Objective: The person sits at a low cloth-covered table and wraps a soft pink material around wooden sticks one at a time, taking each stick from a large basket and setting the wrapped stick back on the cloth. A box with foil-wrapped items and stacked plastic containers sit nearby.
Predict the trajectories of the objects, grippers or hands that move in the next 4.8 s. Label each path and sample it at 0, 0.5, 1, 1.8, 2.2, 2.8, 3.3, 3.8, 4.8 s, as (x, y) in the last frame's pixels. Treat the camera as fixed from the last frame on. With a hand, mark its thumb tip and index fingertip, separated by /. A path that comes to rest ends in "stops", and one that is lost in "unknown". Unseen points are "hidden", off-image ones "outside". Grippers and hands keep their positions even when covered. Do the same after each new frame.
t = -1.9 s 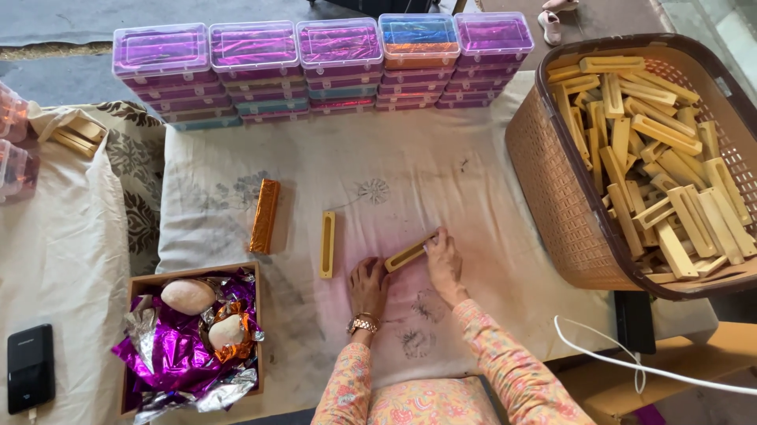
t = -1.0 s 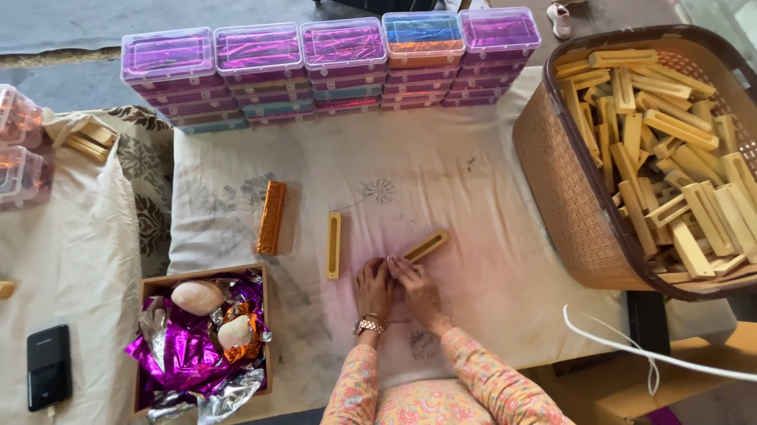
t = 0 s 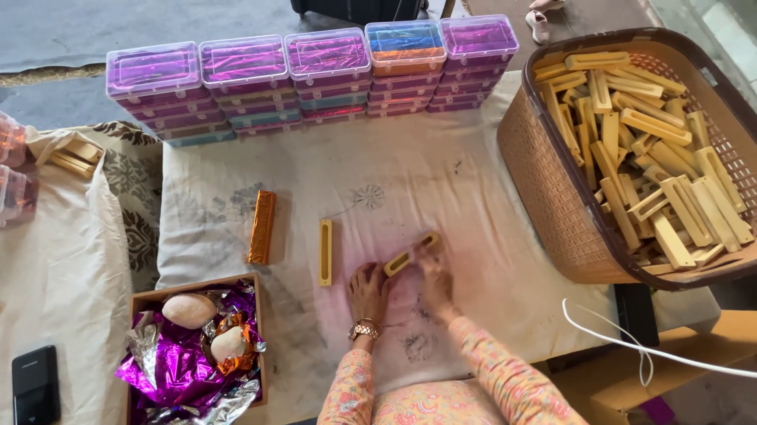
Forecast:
small pink cloth: (422, 250) (422, 242) (426, 238) (435, 238) (403, 261) (406, 263) (396, 272) (417, 249) (401, 264)
right hand: (426, 272)/(414, 252) (431, 259)/(416, 240) (433, 257)/(418, 236) (445, 254)/(436, 235) (423, 276)/(401, 258) (424, 283)/(400, 263) (413, 290)/(394, 269) (427, 264)/(414, 248) (420, 286)/(395, 268)

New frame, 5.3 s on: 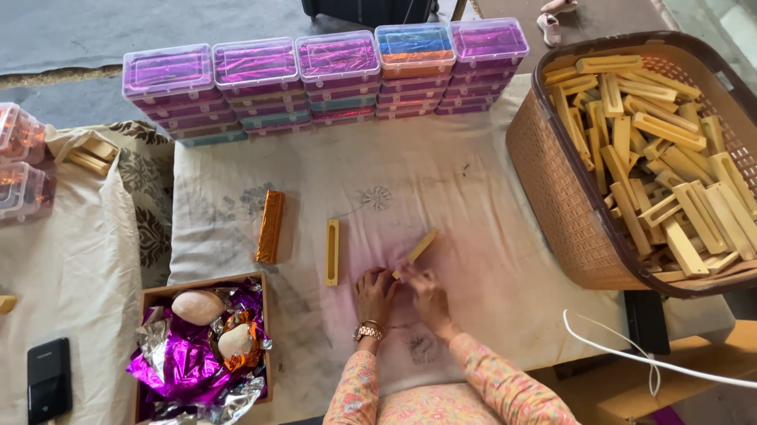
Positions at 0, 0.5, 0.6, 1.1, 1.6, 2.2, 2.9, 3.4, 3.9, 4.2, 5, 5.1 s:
small pink cloth: (405, 269) (427, 238) (426, 246) (425, 251) (430, 246) (422, 261) (425, 250) (400, 277) (410, 266) (406, 275) (421, 259) (421, 260)
left hand: (395, 283)/(389, 272) (393, 280)/(387, 274) (392, 280)/(386, 268) (397, 284)/(390, 266) (397, 286)/(388, 269) (397, 285)/(388, 268) (397, 286)/(388, 269) (398, 286)/(389, 271) (399, 285)/(390, 270) (399, 298)/(390, 277) outside/(323, 406) (358, 401)/(338, 387)
right hand: (423, 284)/(403, 260) (440, 249)/(423, 232) (437, 263)/(422, 245) (435, 265)/(420, 246) (440, 263)/(422, 247) (431, 275)/(412, 258) (433, 268)/(411, 248) (419, 296)/(397, 272) (424, 280)/(406, 262) (422, 285)/(399, 270) (431, 269)/(414, 253) (430, 269)/(414, 253)

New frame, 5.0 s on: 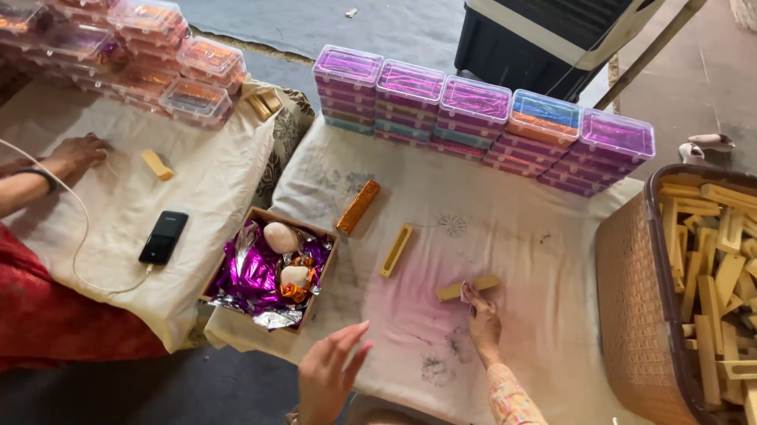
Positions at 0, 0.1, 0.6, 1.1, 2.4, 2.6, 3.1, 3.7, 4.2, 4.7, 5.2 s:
small pink cloth: (468, 292) (468, 292) (469, 291) (468, 293) (439, 288) (458, 291) (450, 287) (453, 282) (464, 280) (438, 291) (450, 291)
left hand: (347, 366)/(342, 341) (368, 356)/(359, 335) (376, 357)/(371, 339) (425, 300)/(422, 275) (434, 297)/(432, 279) (434, 299)/(431, 282) (434, 298)/(432, 282) (436, 294)/(437, 293) (428, 290)/(434, 302) stops
right hand: (473, 305)/(465, 282) (472, 305)/(464, 282) (473, 304)/(466, 282) (473, 311)/(464, 286) (448, 307)/(441, 282) (466, 311)/(456, 296) (457, 310)/(441, 283) (453, 299)/(449, 277) (464, 298)/(458, 275) (443, 306)/(435, 281) (456, 307)/(446, 280)

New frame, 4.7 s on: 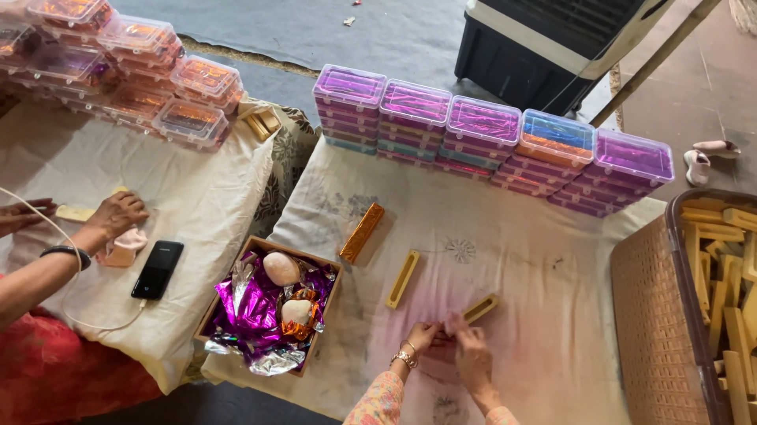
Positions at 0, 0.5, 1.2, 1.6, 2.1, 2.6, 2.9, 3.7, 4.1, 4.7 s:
small pink cloth: (455, 322) (467, 321) (458, 327) (491, 305) (468, 321) (493, 300) (459, 321) (482, 312) (454, 317) (459, 320)
left hand: (442, 319)/(448, 329) (444, 317)/(449, 327) (448, 319)/(450, 328) (449, 318)/(452, 326) (447, 317)/(450, 325) (446, 318)/(450, 316) (452, 334)/(446, 316) (447, 329)/(446, 318) (444, 322)/(446, 330) (442, 322)/(446, 328)
right hand: (461, 338)/(452, 312) (473, 337)/(463, 309) (464, 346)/(456, 320) (495, 321)/(486, 298) (477, 334)/(467, 311) (499, 320)/(487, 292) (468, 342)/(454, 312) (483, 329)/(467, 302) (464, 343)/(453, 311) (471, 344)/(454, 313)

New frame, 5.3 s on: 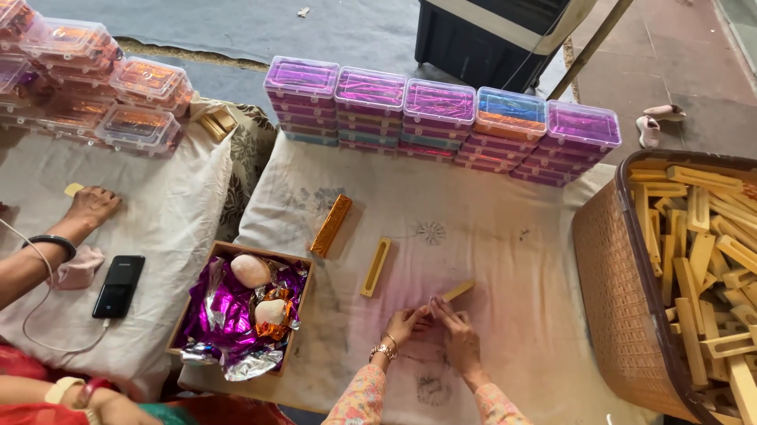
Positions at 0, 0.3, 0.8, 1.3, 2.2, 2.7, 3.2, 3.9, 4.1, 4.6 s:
small pink cloth: (438, 306) (449, 294) (447, 272) (430, 305) (452, 292) (476, 385) (471, 341) (464, 280) (446, 294) (453, 271)
left hand: (424, 306)/(428, 315) (418, 301)/(427, 313) (415, 297)/(428, 313) (416, 298)/(427, 312) (413, 296)/(425, 315) stops
right hand: (450, 330)/(433, 300) (449, 293)/(445, 275) (457, 275)/(453, 256) (448, 325)/(430, 300) (461, 314)/(445, 288) (484, 389)/(476, 369) unknown

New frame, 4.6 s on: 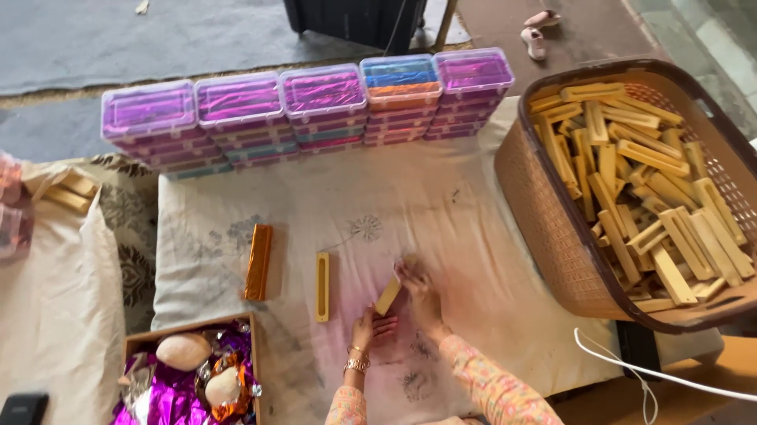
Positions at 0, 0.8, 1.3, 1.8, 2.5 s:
slotted wooden stick: (394, 287) (394, 282) (401, 286) (411, 291) (411, 293)
small pink cloth: (403, 270) (375, 307) (410, 281) (418, 279) (470, 261)
left hand: (370, 302)/(386, 314) (368, 301)/(384, 311) (389, 313)/(382, 305) (399, 320)/(385, 309) (386, 317)/(376, 303)
right hand: (412, 289)/(396, 268) (397, 318)/(375, 299) (415, 295)/(406, 284) (428, 299)/(411, 282) (470, 270)/(462, 254)

